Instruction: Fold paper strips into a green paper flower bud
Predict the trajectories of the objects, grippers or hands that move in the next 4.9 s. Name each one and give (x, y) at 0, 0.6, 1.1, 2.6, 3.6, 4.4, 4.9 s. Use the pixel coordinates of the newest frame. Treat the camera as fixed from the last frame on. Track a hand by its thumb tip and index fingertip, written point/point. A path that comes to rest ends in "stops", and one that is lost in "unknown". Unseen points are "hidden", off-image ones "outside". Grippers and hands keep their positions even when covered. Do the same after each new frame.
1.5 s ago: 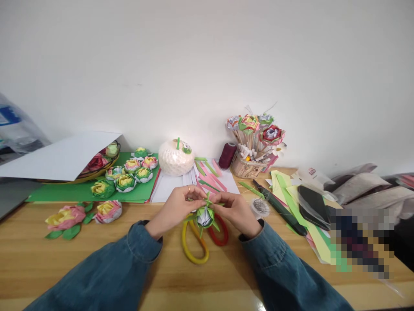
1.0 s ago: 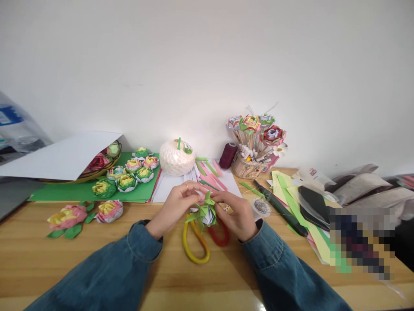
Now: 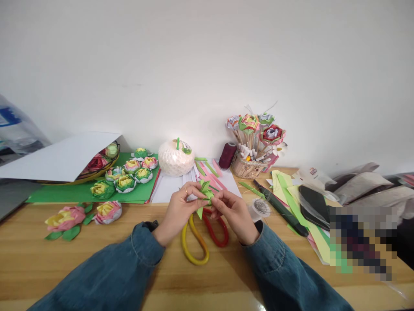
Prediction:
green paper flower bud: (206, 196) (207, 198) (206, 198) (208, 205) (206, 209) (205, 220) (206, 217)
left hand: (209, 201)/(204, 200) (205, 198)/(198, 199) (203, 194)/(196, 195) (204, 202)/(208, 199) (207, 205)/(203, 206) (207, 204)/(205, 201) (207, 205)/(206, 203)
right hand: (211, 199)/(213, 205) (213, 198)/(216, 207) (212, 199)/(216, 208) (212, 208)/(209, 196) (213, 206)/(213, 209) (208, 205)/(208, 201) (213, 203)/(214, 203)

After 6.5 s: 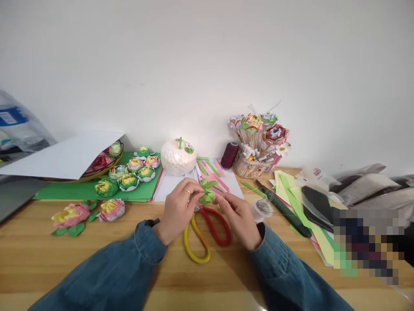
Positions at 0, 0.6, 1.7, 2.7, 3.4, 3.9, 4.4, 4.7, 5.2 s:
green paper flower bud: (207, 194) (207, 195) (209, 195) (211, 213) (214, 207) (212, 210) (212, 212) (210, 209) (207, 208)
left hand: (200, 192)/(204, 195) (199, 190)/(200, 191) (199, 184)/(198, 185) (202, 213)/(217, 197) (211, 203)/(221, 197) (202, 208)/(212, 198) (215, 208)/(214, 200) (212, 205)/(209, 198) (209, 205)/(209, 201)
right hand: (217, 195)/(217, 208) (212, 200)/(215, 211) (217, 198)/(219, 210) (217, 196)/(214, 193) (219, 201)/(215, 194) (218, 198)/(213, 194) (219, 198)/(214, 195) (217, 205)/(210, 199) (216, 208)/(214, 206)

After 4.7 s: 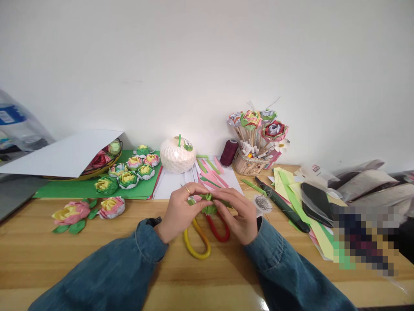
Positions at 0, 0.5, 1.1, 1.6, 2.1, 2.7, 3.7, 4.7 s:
green paper flower bud: (209, 206) (206, 204) (205, 204) (211, 214) (208, 218) (206, 216) (205, 214) (208, 192)
left hand: (211, 201)/(208, 195) (208, 201)/(208, 197) (210, 202)/(206, 200) (212, 202)/(209, 202) (212, 203)/(207, 201) (208, 200)/(207, 200) (205, 202)/(207, 200) (206, 191)/(205, 190)
right hand: (216, 201)/(210, 195) (215, 204)/(214, 202) (217, 202)/(214, 207) (216, 195)/(218, 201) (211, 202)/(217, 202) (211, 201)/(215, 203) (210, 203)/(212, 205) (217, 191)/(217, 204)

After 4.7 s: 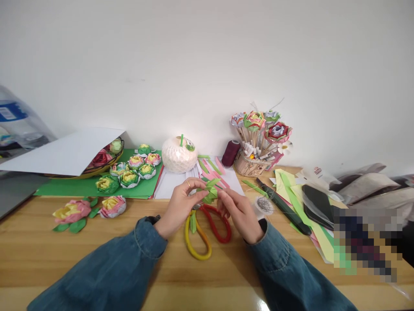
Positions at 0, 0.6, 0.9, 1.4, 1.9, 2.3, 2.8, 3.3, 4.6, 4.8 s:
green paper flower bud: (210, 193) (208, 195) (209, 196) (206, 191) (209, 203) (210, 216) (207, 213) (210, 215) (208, 213) (213, 212)
left hand: (208, 192)/(206, 190) (208, 189)/(204, 189) (208, 189)/(204, 188) (203, 185)/(199, 186) (210, 191)/(209, 192) (214, 199)/(212, 201) (214, 196)/(213, 197) (214, 202)/(209, 201) (211, 197)/(211, 192) (214, 198)/(221, 201)
right hand: (219, 192)/(218, 205) (215, 195)/(219, 207) (215, 197)/(221, 209) (217, 198)/(225, 210) (223, 188)/(213, 196) (213, 200)/(212, 196) (214, 199)/(215, 195) (215, 198)/(220, 200) (218, 202)/(214, 201) (225, 200)/(216, 202)

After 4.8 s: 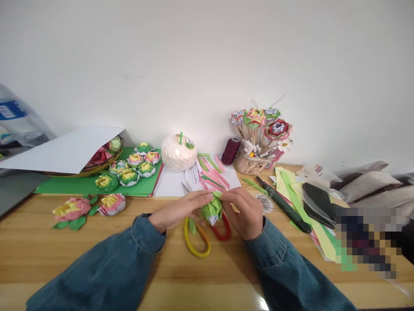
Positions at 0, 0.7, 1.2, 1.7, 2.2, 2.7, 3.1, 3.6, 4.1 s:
green paper flower bud: (212, 210) (205, 193) (204, 189) (207, 195) (205, 196) (208, 195) (210, 194) (204, 193) (199, 194)
left hand: (213, 196)/(220, 199) (205, 200)/(208, 185) (207, 195)/(203, 180) (205, 200)/(209, 186) (209, 203)/(209, 186) (209, 193)/(212, 183) (214, 198)/(215, 183) (215, 199)/(210, 189) (198, 183)/(206, 183)
right hand: (224, 198)/(216, 200) (215, 195)/(218, 202) (217, 191)/(218, 199) (215, 195)/(218, 203) (214, 195)/(216, 204) (215, 193)/(216, 201) (218, 191)/(218, 200) (213, 193)/(214, 202) (219, 186)/(218, 195)

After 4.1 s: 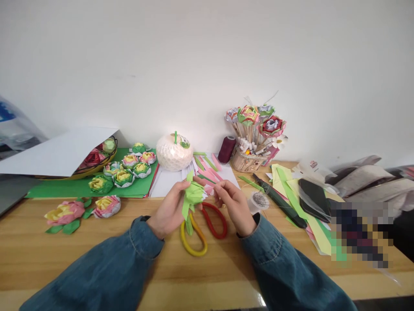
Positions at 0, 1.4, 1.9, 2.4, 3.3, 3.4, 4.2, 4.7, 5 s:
green paper flower bud: (195, 194) (208, 208) (209, 209) (205, 200) (206, 203) (206, 203) (207, 204) (206, 206) (208, 214)
left hand: (193, 182)/(201, 182) (210, 200)/(209, 195) (204, 203)/(209, 196) (202, 193)/(206, 183) (203, 195)/(204, 191) (204, 195)/(205, 190) (204, 196)/(205, 194) (209, 197)/(204, 198) (208, 200)/(206, 199)
right hand: (214, 185)/(214, 193) (212, 194)/(207, 189) (207, 200)/(206, 190) (212, 196)/(204, 185) (212, 196)/(208, 197) (211, 195)/(208, 196) (211, 194)/(208, 195) (209, 195)/(210, 195) (208, 200)/(213, 200)

